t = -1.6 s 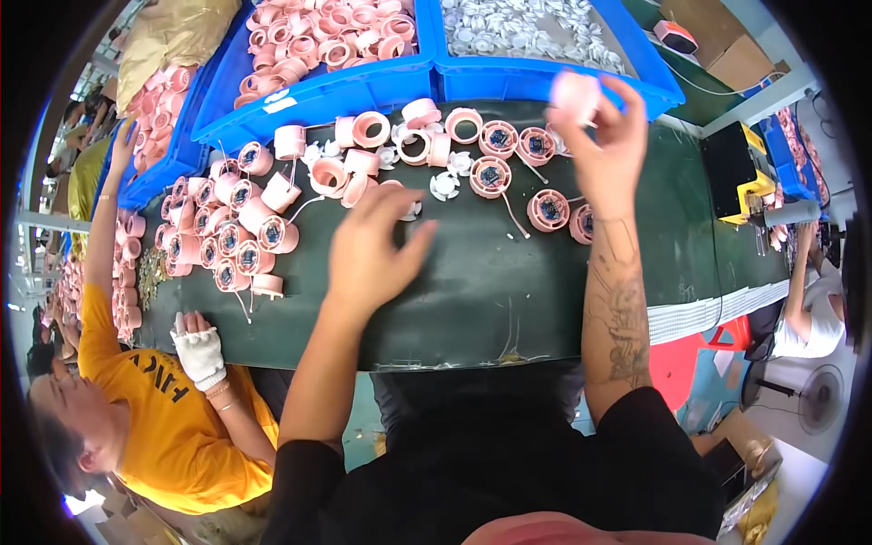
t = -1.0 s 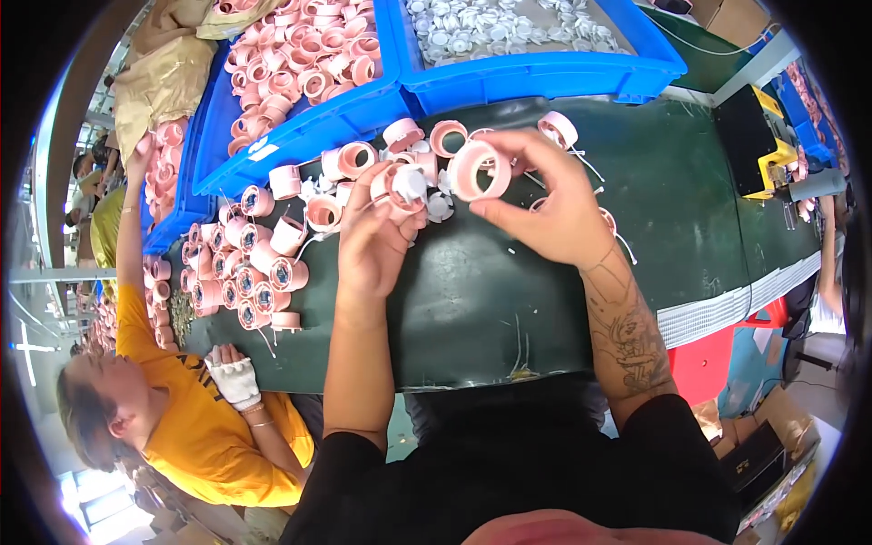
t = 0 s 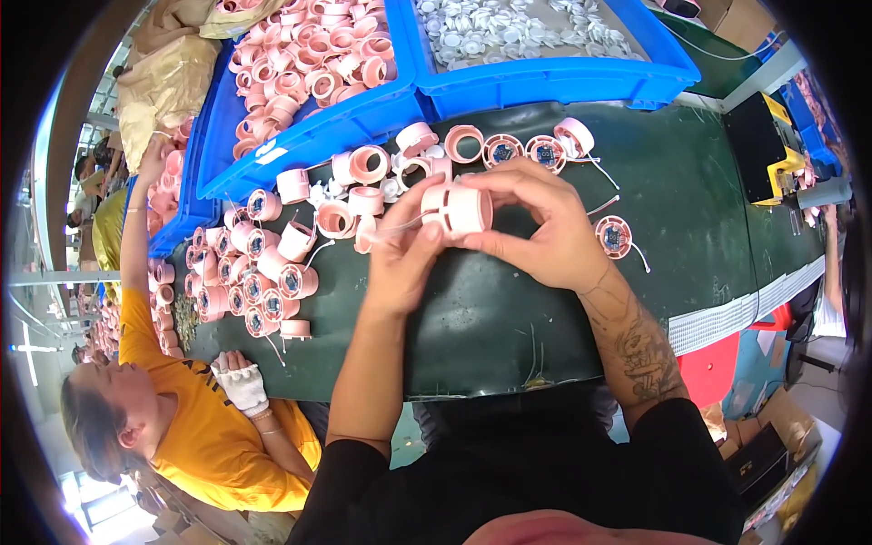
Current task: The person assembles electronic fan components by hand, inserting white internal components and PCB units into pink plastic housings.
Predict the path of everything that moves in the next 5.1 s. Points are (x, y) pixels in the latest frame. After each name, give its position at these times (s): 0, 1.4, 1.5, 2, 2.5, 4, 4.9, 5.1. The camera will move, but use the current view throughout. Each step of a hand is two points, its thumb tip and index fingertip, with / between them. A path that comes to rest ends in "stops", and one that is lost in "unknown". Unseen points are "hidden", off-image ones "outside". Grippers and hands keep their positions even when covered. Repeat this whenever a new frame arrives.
pink fan base with circuit board and white blades: (436, 211) (306, 284) (314, 283) (283, 283) stops
pink plastic housing ring: (469, 211) (322, 283) (327, 283) (309, 283) (290, 284) stops
pink fan base with circuit board and white blades: hidden (560, 227) (554, 223) (347, 243) (400, 199) (372, 273) (311, 277) (311, 277)
pink plastic housing ring: (440, 169) (440, 169) (440, 169) (444, 174) (492, 169) (388, 265) (323, 277) (323, 277)
pink fan base with circuit board and white blades: (544, 154) (544, 154) (544, 154) hidden hidden (542, 157) (334, 307) (324, 264)
pink plastic housing ring: (400, 240) (400, 240) (400, 240) (400, 240) (400, 240) (400, 240) (405, 236) (417, 223)
left hand: (428, 216)/(432, 172) (314, 289)/(282, 269) (325, 288)/(295, 269) (352, 256)/(347, 224) (362, 209)/(388, 166) (378, 285)/(355, 247) (304, 301)/(326, 276) (279, 263)/(317, 227)
right hand: (482, 236)/(474, 171) (565, 254)/(560, 195) (559, 249)/(550, 187) (449, 216)/(431, 154) (474, 207)/(489, 146) (549, 173)/(546, 122) (416, 258)/(401, 208) (428, 245)/(421, 188)

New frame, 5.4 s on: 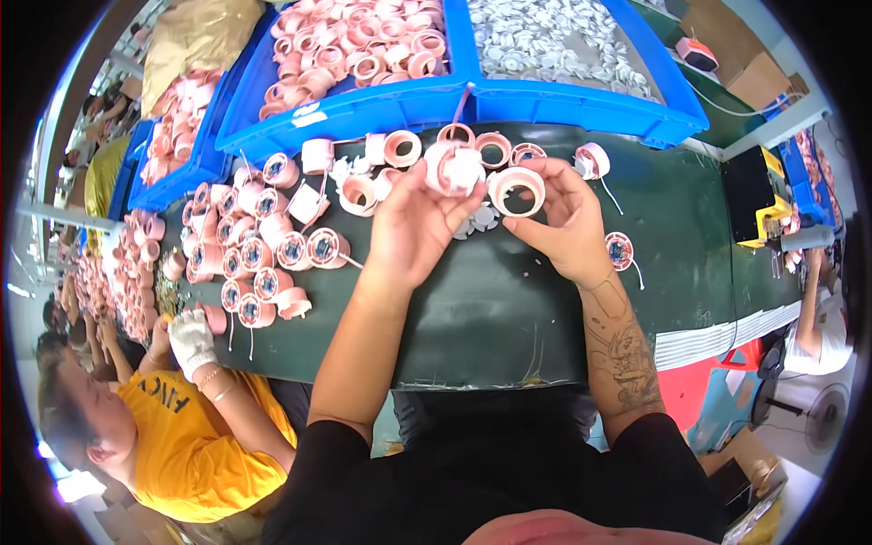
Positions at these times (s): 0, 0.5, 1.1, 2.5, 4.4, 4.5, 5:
pink fan base with circuit board and white blades: (454, 166) (444, 195) (449, 197) (335, 258) (305, 262) stops
pink plastic housing ring: (516, 192) (502, 193) (497, 199) (350, 261) (319, 266) stops
pink fan base with circuit board and white blades: (617, 251) (617, 251) (617, 251) (610, 250) (443, 189) (452, 201) (435, 206)
pink plastic housing ring: (492, 150) (492, 150) (492, 150) (492, 150) (498, 183) (484, 196) (458, 202)
left hand: (411, 165)/(452, 155) (413, 187)/(439, 163) (428, 197)/(440, 161) (367, 266)/(349, 237) (412, 196)/(429, 157) (451, 217)/(447, 168) (449, 227)/(435, 178)
right hand: (507, 219)/(520, 163) (504, 223)/(509, 165) (499, 229)/(503, 175) (597, 275)/(612, 220) (503, 209)/(503, 160) (498, 219)/(499, 167) (527, 191)/(531, 154)

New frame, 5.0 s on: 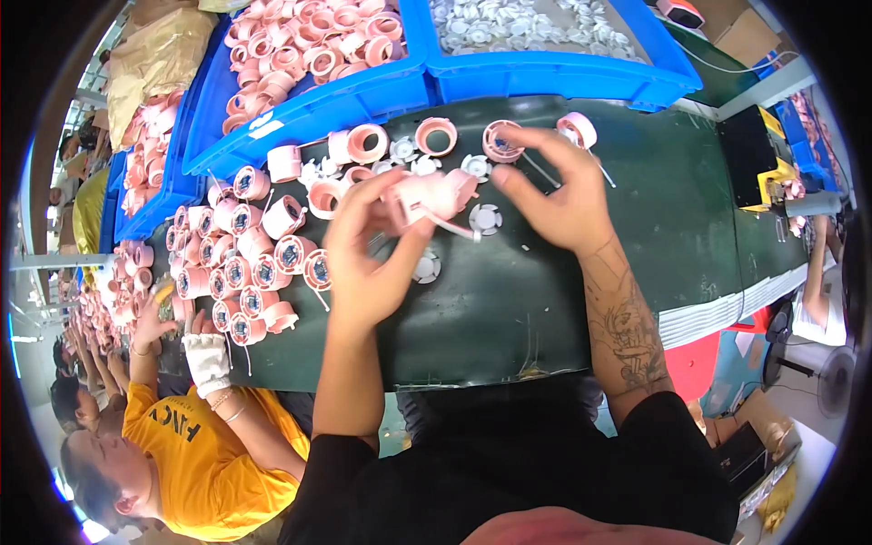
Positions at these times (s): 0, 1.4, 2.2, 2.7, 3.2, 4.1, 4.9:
pink fan base with circuit board and white blades: (407, 204) (309, 239) stops
pink plastic housing ring: (433, 196) (320, 242) stops
pink fan base with circuit board and white blades: (503, 140) (407, 178) (432, 189) (394, 215) (337, 239) stops
pink plastic housing ring: hidden (490, 159) (467, 185) (417, 209) (355, 241) stops
pink fan base with circuit board and white blades: (576, 131) (576, 131) (576, 131) (501, 185) (407, 259) (394, 174) (405, 170)
pink plastic housing ring: (405, 187) (405, 187) (405, 187) (405, 187) (405, 187) (469, 175) (474, 173)
left hand: (426, 224)/(405, 174) (373, 186)/(401, 151) (425, 200)/(429, 155) (411, 229)/(400, 180) (362, 236)/(414, 224) (356, 170)/(386, 140) (363, 177)/(384, 142)
right hand: (509, 175)/(508, 135) (512, 184)/(508, 130) (478, 207)/(470, 154) (533, 157)/(538, 119) (438, 257)/(418, 200) (468, 205)/(475, 145) (474, 204)/(466, 151)

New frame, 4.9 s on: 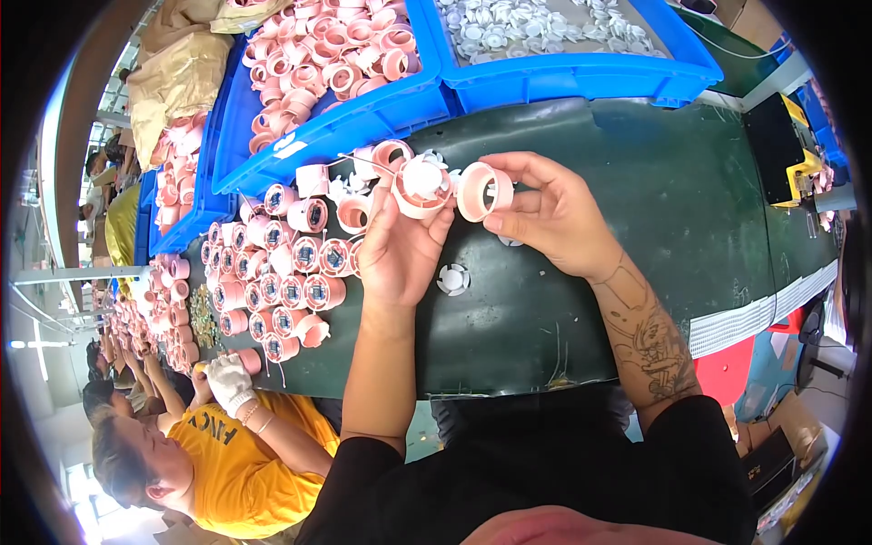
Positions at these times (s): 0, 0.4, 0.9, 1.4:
pink fan base with circuit board and white blades: (422, 187) (428, 187) (470, 193) (509, 186)
pink plastic housing ring: (484, 192) (489, 183) (495, 182) (528, 165)
left hand: (381, 196)/(401, 159) (398, 203)/(406, 152) (479, 221)/(457, 171) (522, 210)/(491, 170)
right hand: (492, 219)/(482, 164) (500, 202)/(486, 159) (493, 209)/(490, 158) (499, 210)/(504, 145)

